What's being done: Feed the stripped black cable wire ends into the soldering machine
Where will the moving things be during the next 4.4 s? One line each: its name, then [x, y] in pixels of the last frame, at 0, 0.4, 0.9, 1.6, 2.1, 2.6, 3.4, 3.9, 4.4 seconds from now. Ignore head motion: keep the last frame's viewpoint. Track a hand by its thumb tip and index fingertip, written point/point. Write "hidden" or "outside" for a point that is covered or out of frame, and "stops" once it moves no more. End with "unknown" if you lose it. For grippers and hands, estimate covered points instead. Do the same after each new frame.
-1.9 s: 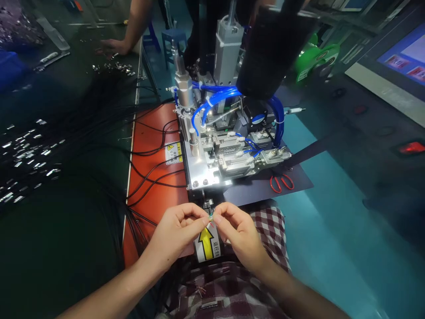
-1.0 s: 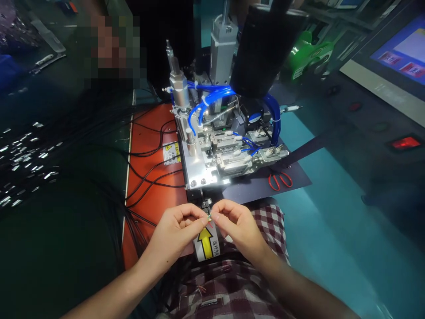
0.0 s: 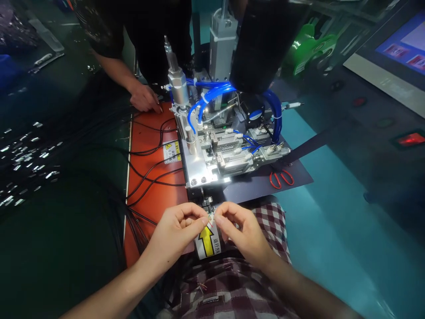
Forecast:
black cable with stripped wire ends: [208, 219] [207, 219] [206, 217] [208, 226] [208, 218] [206, 215] [205, 214] [207, 213] [205, 202]
left hand: [211, 216]/[209, 225] [213, 217]/[209, 224] [211, 215]/[207, 222] [216, 225]/[208, 230] [212, 215]/[208, 220] [208, 211]/[205, 216] [208, 212]/[205, 219] [209, 215]/[207, 217] [199, 206]/[207, 205]
right hand: [215, 217]/[216, 224] [211, 215]/[212, 218] [211, 215]/[214, 220] [214, 221]/[214, 226] [210, 216]/[214, 220] [207, 216]/[212, 219] [209, 214]/[208, 211] [214, 211]/[216, 220] [214, 196]/[218, 203]

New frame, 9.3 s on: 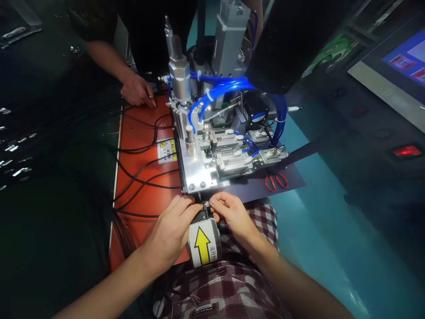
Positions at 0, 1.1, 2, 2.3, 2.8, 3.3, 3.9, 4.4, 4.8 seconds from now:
black cable with stripped wire ends: [203, 206] [205, 205] [150, 198] stops
black cable with stripped wire ends: hidden hidden hidden [164, 300] [144, 306] [191, 238] [197, 276] [208, 222] [210, 220]
left hand: [194, 214]/[205, 208] [193, 217]/[204, 207] [162, 229]/[176, 211] [146, 290]/[162, 296] [143, 278]/[158, 284] [172, 250]/[185, 243] [192, 272]/[199, 275] [207, 227]/[208, 232] [208, 225]/[210, 229]
right hand: [209, 198]/[213, 206] [209, 197]/[211, 205] [237, 202]/[233, 204] [243, 203]/[241, 207] [232, 214]/[231, 225] [218, 226]/[216, 228] [223, 218]/[227, 224] [224, 224]/[219, 223] [220, 220]/[219, 230]

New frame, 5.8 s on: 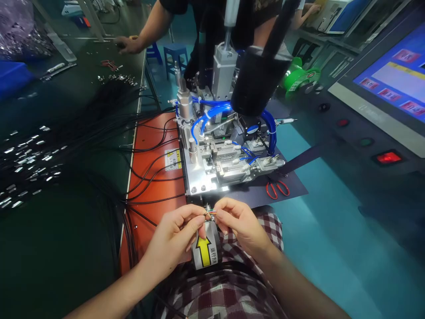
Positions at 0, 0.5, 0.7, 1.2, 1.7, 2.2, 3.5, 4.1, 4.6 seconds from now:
right hand: [215, 210]/[215, 217] [214, 211]/[213, 218] [211, 215]/[211, 222] [210, 220]/[209, 229] [215, 213]/[216, 218] [212, 217]/[215, 222] [212, 220]/[214, 222] [210, 220]/[213, 222] [211, 218]/[212, 219]

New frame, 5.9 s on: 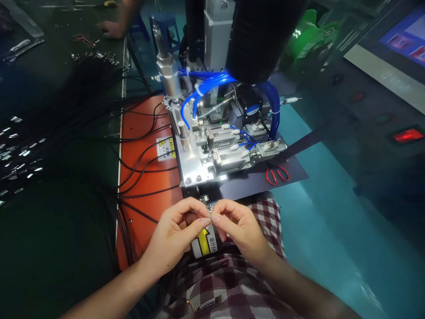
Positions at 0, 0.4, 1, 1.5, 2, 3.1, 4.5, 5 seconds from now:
black cable with stripped wire ends: [210, 217] [204, 212] [205, 199] stops
left hand: [211, 217]/[207, 220] [205, 212]/[203, 208] [193, 208]/[206, 199] [195, 209]/[205, 198] [195, 207]/[204, 198] [195, 208]/[206, 198] [192, 207]/[204, 199] [193, 207]/[203, 203]
right hand: [210, 215]/[216, 222] [211, 207]/[216, 215] [210, 196]/[213, 201] [210, 195]/[214, 200] [212, 195]/[214, 201] [214, 197]/[215, 202] [210, 194]/[210, 200] [211, 197]/[212, 204]

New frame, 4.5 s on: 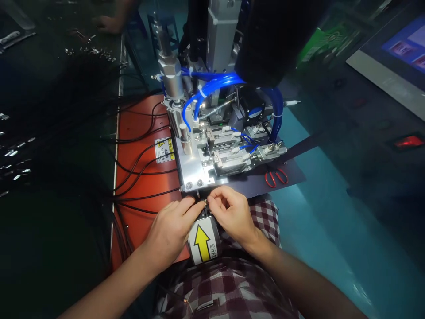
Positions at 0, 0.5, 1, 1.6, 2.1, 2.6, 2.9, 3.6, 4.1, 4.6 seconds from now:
black cable with stripped wire ends: [205, 203] [204, 203] [204, 203] [201, 203] [206, 202] [207, 201] [206, 201] [204, 204] [199, 207] [178, 200]
left hand: [193, 212]/[204, 204] [193, 212]/[203, 207] [189, 213]/[201, 204] [183, 215]/[198, 209] [195, 214]/[207, 204] [192, 214]/[205, 202] [195, 213]/[205, 204] [190, 215]/[201, 205] [157, 240]/[176, 215] [161, 225]/[175, 203]
right hand: [211, 198]/[211, 204] [212, 202]/[213, 209] [213, 202]/[214, 206] [209, 195]/[211, 203] [209, 195]/[212, 203] [209, 195]/[213, 202] [209, 195]/[212, 204] [209, 195]/[212, 204] [212, 193]/[212, 204] [231, 202]/[232, 211]

